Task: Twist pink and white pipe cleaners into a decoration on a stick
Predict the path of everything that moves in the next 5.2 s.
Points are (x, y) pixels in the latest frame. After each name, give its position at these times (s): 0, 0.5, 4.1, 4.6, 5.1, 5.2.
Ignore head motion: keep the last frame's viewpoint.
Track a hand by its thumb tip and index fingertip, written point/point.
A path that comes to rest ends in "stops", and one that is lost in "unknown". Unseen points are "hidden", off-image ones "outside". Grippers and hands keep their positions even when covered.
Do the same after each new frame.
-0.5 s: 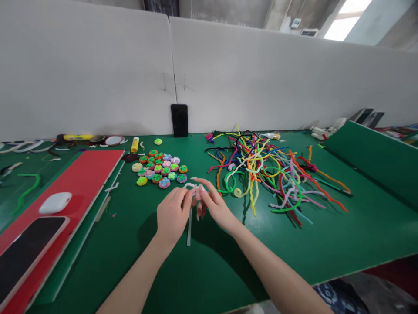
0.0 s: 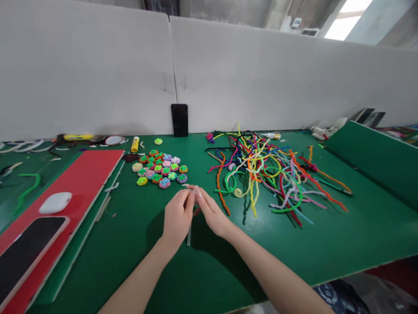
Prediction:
pink and white pipe cleaner flower: (197, 194) (205, 197) (206, 222) (204, 222) (206, 217) (207, 212)
left hand: (193, 194)/(195, 202) (187, 185)/(186, 181) unknown
right hand: (199, 193)/(188, 185) (219, 177)/(194, 175) (210, 185)/(202, 185) (210, 184)/(202, 184) (214, 179)/(206, 176) (216, 177)/(209, 174)

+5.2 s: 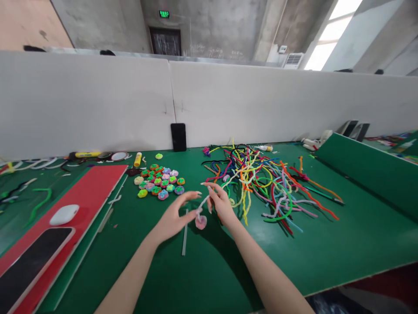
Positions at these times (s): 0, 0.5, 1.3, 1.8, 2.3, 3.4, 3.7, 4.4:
pink and white pipe cleaner flower: (201, 221) (203, 211) (196, 210) (199, 215) (200, 214) (186, 203) (186, 204) (183, 208)
left hand: (196, 209)/(197, 194) (206, 223)/(203, 204) (192, 207)/(201, 208) (195, 209)/(207, 214) (194, 210)/(207, 218) (189, 210)/(194, 201) (189, 207)/(194, 210) (184, 202)/(187, 213)
right hand: (209, 187)/(203, 185) (213, 186)/(208, 184) (194, 203)/(199, 212) (197, 197)/(201, 209) (201, 193)/(203, 205) (198, 196)/(202, 208) stops

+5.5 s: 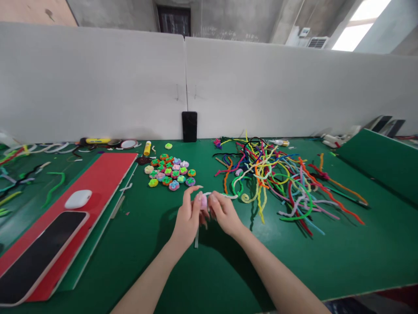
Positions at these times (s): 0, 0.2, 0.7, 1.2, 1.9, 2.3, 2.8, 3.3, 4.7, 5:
pink and white pipe cleaner flower: (203, 201) (206, 203) (205, 205) (205, 204) (205, 203) (206, 205) (207, 206) (206, 211) stops
left hand: (202, 197)/(201, 190) (204, 200)/(201, 195) (202, 200)/(205, 209) (205, 200)/(206, 212) (206, 199)/(206, 211) (202, 199)/(206, 208) (201, 197)/(206, 210) (203, 196)/(206, 213) (200, 195)/(195, 206) (199, 194)/(194, 206)
right hand: (210, 197)/(213, 208) (206, 200)/(210, 211) (206, 200)/(208, 212) (207, 200)/(209, 211) (206, 199)/(209, 211) (207, 199)/(209, 212) (211, 195)/(210, 210) (206, 206)/(209, 206) (197, 217)/(194, 215) (198, 226)/(194, 218)

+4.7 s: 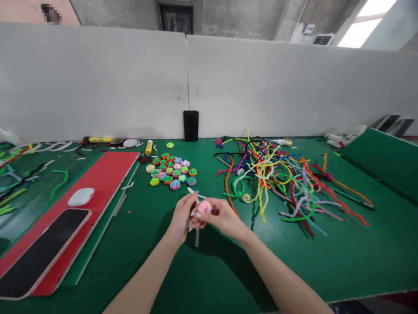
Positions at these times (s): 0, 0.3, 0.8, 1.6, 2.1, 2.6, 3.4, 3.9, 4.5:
pink and white pipe cleaner flower: (204, 208) (204, 210) (209, 204) (205, 194) (202, 201) stops
left hand: (201, 194)/(195, 205) (200, 193)/(195, 205) (190, 189)/(193, 197) (193, 191)/(195, 190) (199, 194)/(198, 195) (198, 193)/(197, 200) (195, 191)/(194, 196) (195, 192)/(194, 198) (199, 193)/(203, 198)
right hand: (198, 217)/(194, 214) (198, 225)/(195, 218) (216, 209)/(209, 210) (212, 190)/(202, 188) (207, 196)/(200, 205) (202, 207)/(198, 207) (196, 214)/(193, 205) (196, 212)/(193, 201) (199, 208)/(199, 209)

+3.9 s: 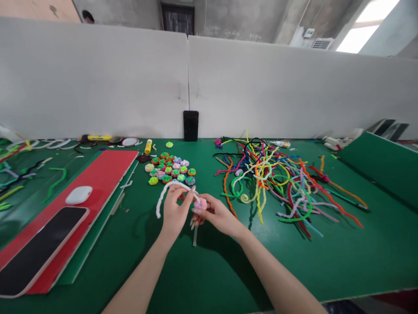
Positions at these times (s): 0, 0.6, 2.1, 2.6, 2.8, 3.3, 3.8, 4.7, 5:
pink and white pipe cleaner flower: (200, 203) (202, 201) (209, 199) (207, 198) (208, 195) (203, 192) stops
left hand: (194, 191)/(192, 197) (198, 193)/(202, 198) (209, 202)/(211, 206) (208, 202)/(208, 205) (207, 195)/(207, 199) (204, 188)/(204, 192) (199, 189)/(201, 190) (200, 185)/(199, 194) (199, 190)/(198, 190)
right hand: (195, 211)/(192, 201) (198, 207)/(197, 208) (213, 192)/(199, 196) (214, 192)/(201, 196) (214, 190)/(203, 194) (207, 186)/(199, 193) (208, 185)/(200, 196) (205, 189)/(196, 193) (208, 188)/(203, 197)

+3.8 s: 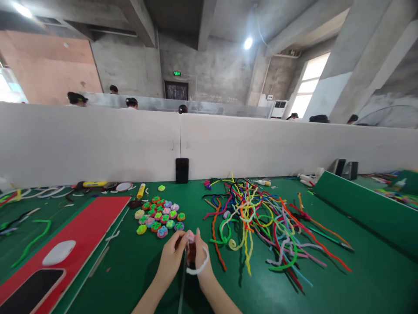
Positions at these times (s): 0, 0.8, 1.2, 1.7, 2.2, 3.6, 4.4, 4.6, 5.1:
pink and white pipe cleaner flower: (191, 238) (189, 237) (192, 237) (191, 239) (190, 238) (192, 243) (202, 255) (200, 262) (200, 255)
left hand: (188, 236)/(191, 237) (189, 232)/(188, 242) (188, 238)/(188, 238) (186, 239)/(191, 241) (187, 236)/(188, 247) (190, 240)/(187, 248) (197, 268)/(195, 263) (195, 278)/(193, 277) (193, 267)/(191, 266)
right hand: (196, 231)/(189, 245) (193, 236)/(186, 241) (197, 234)/(193, 245) (197, 234)/(192, 244) (194, 235)/(187, 230) (196, 237)/(192, 241) (196, 263)/(201, 271) (195, 277)/(199, 285) (195, 266)/(198, 273)

